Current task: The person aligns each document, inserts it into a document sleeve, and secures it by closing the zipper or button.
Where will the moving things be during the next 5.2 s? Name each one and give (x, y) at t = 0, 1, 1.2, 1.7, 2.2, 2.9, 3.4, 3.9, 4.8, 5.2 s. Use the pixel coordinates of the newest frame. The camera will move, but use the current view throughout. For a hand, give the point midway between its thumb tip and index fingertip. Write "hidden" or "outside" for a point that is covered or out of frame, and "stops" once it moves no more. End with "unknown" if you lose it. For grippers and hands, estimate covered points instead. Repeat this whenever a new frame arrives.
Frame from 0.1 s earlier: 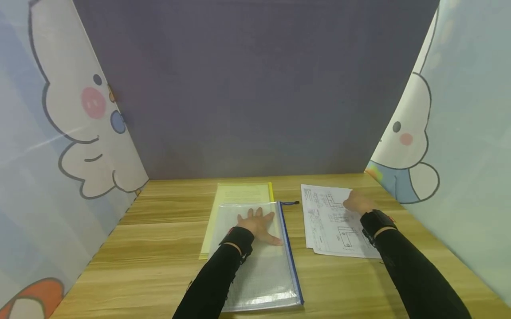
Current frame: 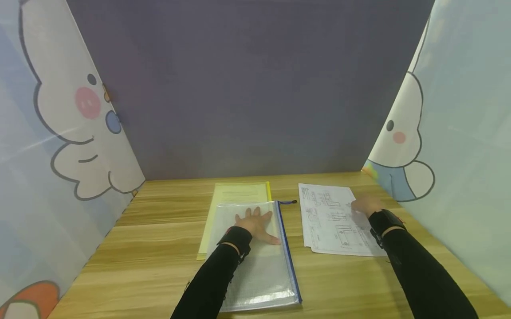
clear document sleeve with blue zipper: (251, 253) (251, 253) (251, 253) (251, 253) (251, 253) (246, 248) (245, 240) stops

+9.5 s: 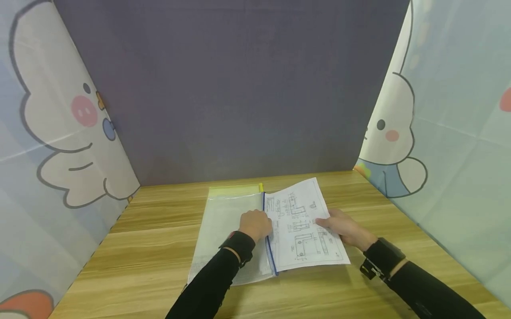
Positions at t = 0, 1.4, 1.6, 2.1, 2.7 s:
stack of white printed sheets: (300, 226) (292, 228) (289, 228) (284, 230) hidden
right hand: (315, 220) (305, 220) (303, 220) (297, 221) unknown

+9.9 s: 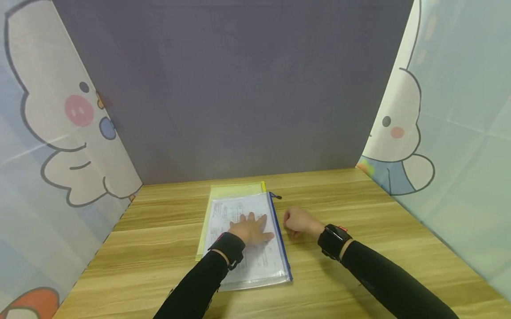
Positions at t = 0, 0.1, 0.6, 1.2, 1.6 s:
right hand: (286, 230) (286, 225) (282, 203) (274, 198) unknown

